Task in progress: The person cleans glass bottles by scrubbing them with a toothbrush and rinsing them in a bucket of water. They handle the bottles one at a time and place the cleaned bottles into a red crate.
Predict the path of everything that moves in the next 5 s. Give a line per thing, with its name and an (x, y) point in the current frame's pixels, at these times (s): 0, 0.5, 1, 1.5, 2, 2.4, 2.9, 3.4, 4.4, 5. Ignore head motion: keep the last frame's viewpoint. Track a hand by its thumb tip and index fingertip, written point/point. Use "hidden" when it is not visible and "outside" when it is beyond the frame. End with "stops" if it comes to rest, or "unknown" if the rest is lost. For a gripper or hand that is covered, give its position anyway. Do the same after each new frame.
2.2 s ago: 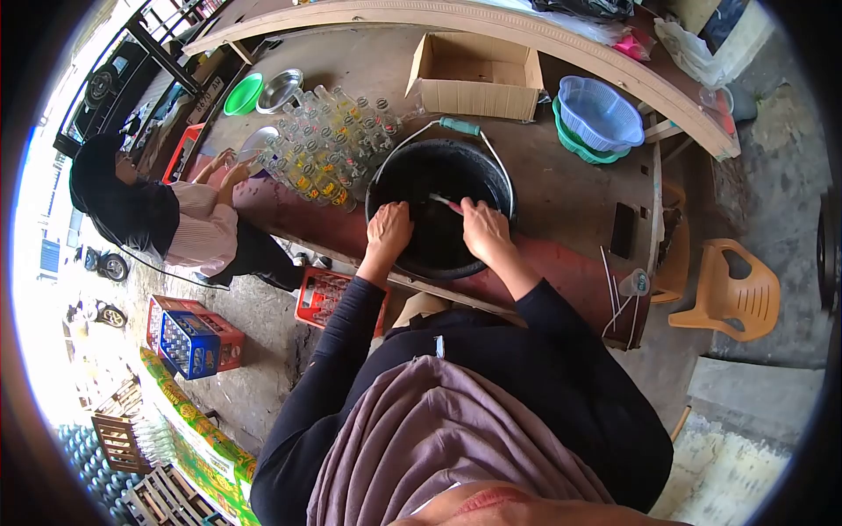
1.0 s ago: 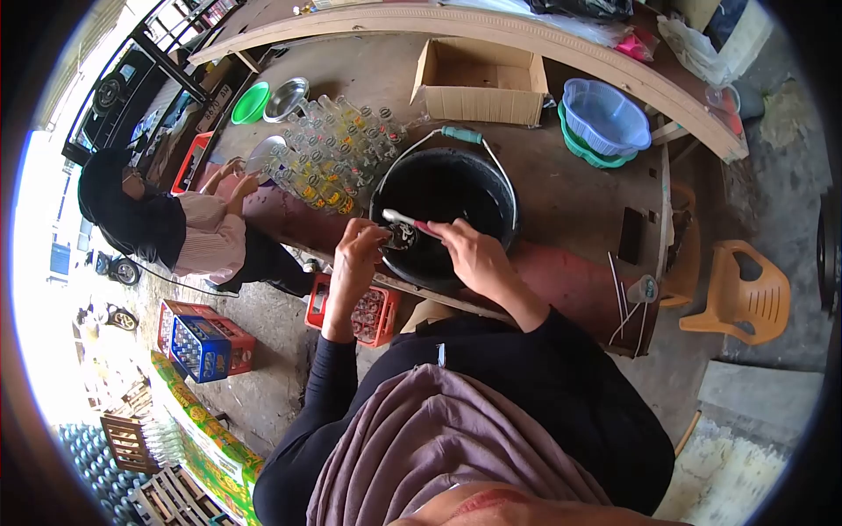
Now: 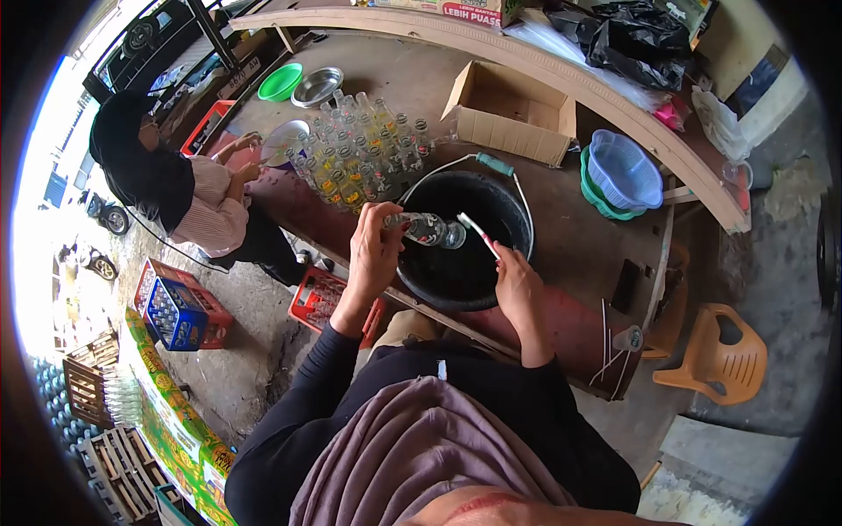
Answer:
clear glass bottle: (428, 230) (425, 236) (394, 213) (367, 169) (397, 169) (399, 172) stops
left hand: (400, 222)/(399, 206) (399, 242)/(400, 224) (356, 220)/(350, 197) (349, 171)/(350, 156) (394, 169)/(398, 160) (394, 171)/(401, 151) (332, 256)/(335, 242) (330, 334)/(330, 330) (360, 318)/(357, 311) (350, 314)/(345, 314)
right hand: (500, 258)/(498, 239) (497, 262)/(491, 240) (486, 256)/(486, 237) (485, 259)/(489, 240) (483, 259)/(487, 242) (483, 258)/(489, 243) (481, 261)/(484, 246) (481, 263)/(485, 252) (547, 291)/(557, 286) (546, 278)/(549, 273)

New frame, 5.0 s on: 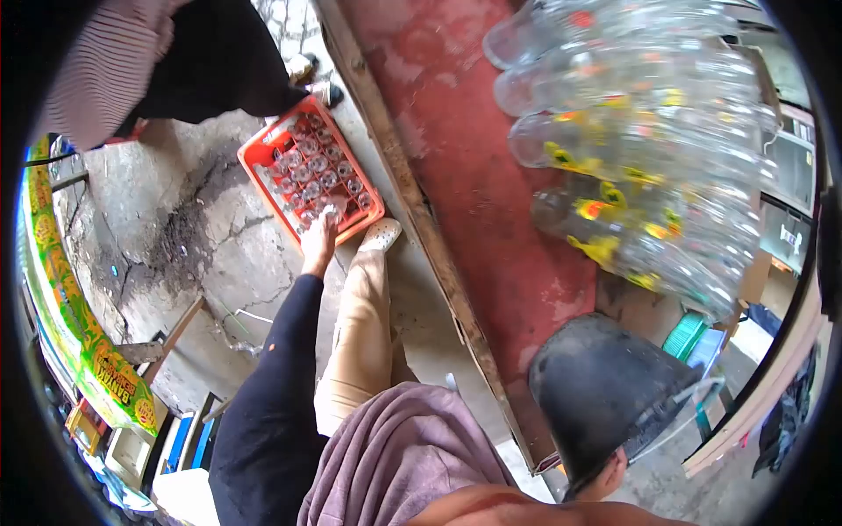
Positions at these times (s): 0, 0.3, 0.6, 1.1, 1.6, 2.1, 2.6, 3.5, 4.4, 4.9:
pink and white toothbrush: hidden (620, 424) (622, 433) (623, 440) (609, 427) (635, 457) (641, 429) (641, 434) stops
clear glass bottle: (333, 210) (300, 290) (401, 495) (665, 506) (640, 424) (640, 410) (636, 398) stops
left hand: (335, 220)/(326, 213) (312, 279)/(297, 269) (325, 522)/(314, 477) (694, 500)/(697, 482) (644, 426)/(657, 411) (639, 407)/(658, 404) (637, 397)/(652, 385) stops
right hand: (619, 458)/(620, 446) (610, 449)/(615, 437) (613, 451)/(623, 441) (611, 456)/(625, 443) (610, 440)/(607, 430) (616, 469)/(627, 462) (627, 441)/(636, 429) (623, 448)/(634, 437) stops

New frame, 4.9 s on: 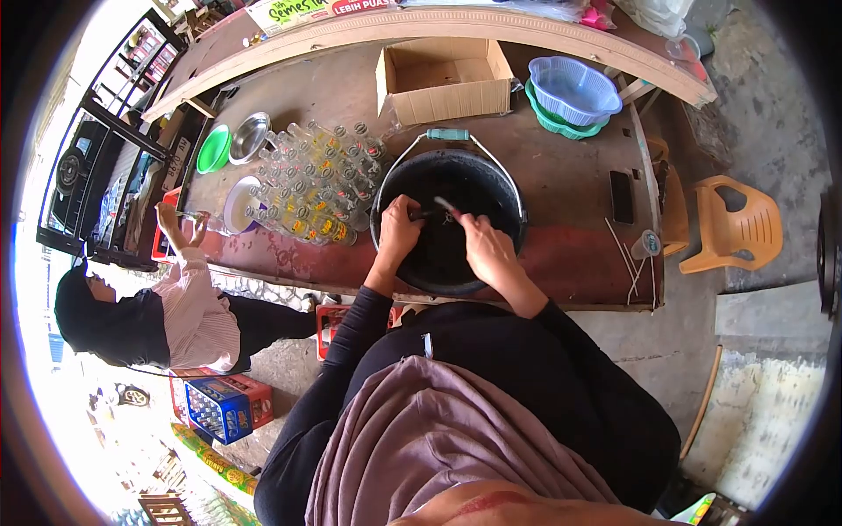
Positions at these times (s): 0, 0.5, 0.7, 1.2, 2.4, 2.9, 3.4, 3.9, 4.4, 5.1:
pink and white toothbrush: (455, 213) (439, 215) (447, 224) (444, 226) (445, 215) (454, 213) (441, 221) (439, 222) (456, 225) (439, 227)
clear glass bottle: (429, 214) (423, 211) (436, 231) (439, 233) (427, 214) (429, 219) (425, 218) (425, 219) (434, 226) (431, 226)
left hand: (423, 216)/(414, 204) (425, 214)/(415, 205) (436, 238)/(417, 222) (430, 245)/(419, 234) (417, 214)/(408, 206) (418, 224)/(414, 210) (419, 225)/(414, 206) (417, 222)/(413, 207) (425, 228)/(420, 214) (429, 230)/(425, 214)
right hand: (471, 230)/(468, 218) (466, 238)/(454, 219) (472, 243)/(455, 221) (469, 243)/(455, 221) (463, 231)/(454, 216) (469, 228)/(461, 213) (458, 239)/(451, 222) (459, 243)/(451, 225) (471, 241)/(465, 222) (457, 244)/(453, 229)

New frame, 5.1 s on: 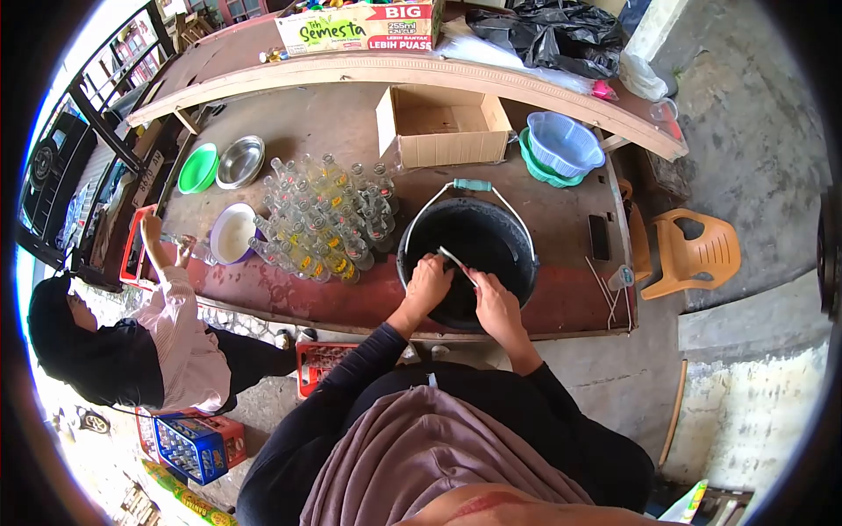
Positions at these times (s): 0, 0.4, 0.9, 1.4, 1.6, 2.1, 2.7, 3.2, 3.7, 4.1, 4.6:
pink and white toothbrush: (464, 270) (472, 275) (478, 272) (477, 265) (471, 263) (478, 260) (474, 262) (479, 251) (484, 259) (471, 262) (485, 258)
right hand: (481, 285)/(477, 271) (484, 289)/(481, 276) (494, 284)/(486, 272) (494, 278)/(489, 264) (488, 275)/(481, 261) (495, 274)/(487, 262) (491, 277)/(481, 259) (494, 269)/(485, 250) (497, 269)/(486, 253) (491, 277)/(478, 258) (498, 264)/(496, 254)

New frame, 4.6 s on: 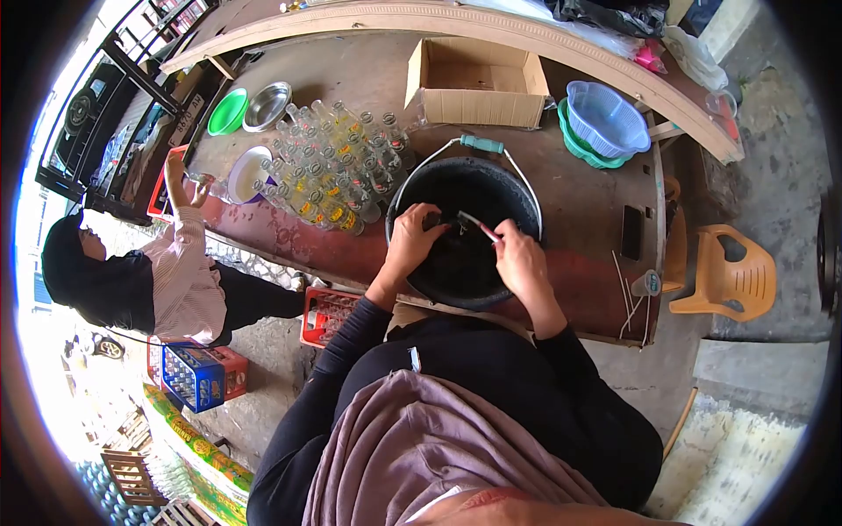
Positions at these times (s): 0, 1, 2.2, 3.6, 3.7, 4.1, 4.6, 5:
pink and white toothbrush: (484, 229) (487, 220) (471, 198) (471, 206) (472, 203) (469, 203) (476, 200) (463, 209)
clear glass bottle: (447, 225) (466, 233) (456, 226) stops
left hand: (443, 224)/(435, 206) (477, 237)/(470, 215) (468, 223)/(461, 203) (462, 236)/(461, 215) (461, 229)/(460, 210) (462, 228)/(460, 205) (458, 227)/(452, 210) (467, 237)/(460, 214)
right hand: (498, 238)/(498, 227) (495, 208)/(496, 213) (465, 181)/(471, 198) (467, 186)/(467, 201) (481, 178)/(477, 188) (464, 188)/(469, 197) (478, 175)/(478, 188) (456, 196)/(465, 211)

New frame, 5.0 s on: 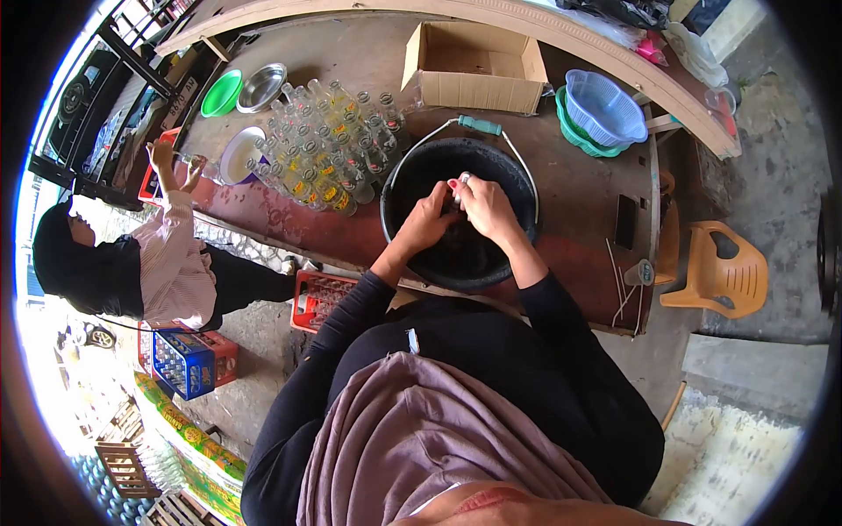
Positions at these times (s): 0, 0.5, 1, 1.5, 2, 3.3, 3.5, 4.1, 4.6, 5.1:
pink and white toothbrush: (459, 189) (471, 180) (473, 179) (457, 190) (475, 183) (499, 198) (473, 206) (469, 204) (480, 204) (506, 197)
clear glass bottle: (450, 213) (446, 207) (445, 208) (447, 213) (454, 212) (442, 199) (450, 193) (450, 200) (451, 209) (443, 202)
left hand: (463, 218)/(457, 195) (453, 207)/(449, 186) (459, 209)/(457, 180) (450, 214)/(454, 183) (465, 217)/(462, 184) (433, 210)/(424, 200) (425, 210)/(422, 195) (423, 219)/(424, 191) (417, 215)/(433, 228) (419, 223)/(415, 206)
right hand: (453, 176)/(461, 191) (480, 157)/(477, 168) (480, 157)/(473, 164) (455, 178)/(460, 188) (476, 162)/(476, 171) (517, 223)/(514, 207) (501, 224)/(501, 216) (495, 229)/(494, 221) (505, 228)/(503, 218) (522, 219)/(522, 210)

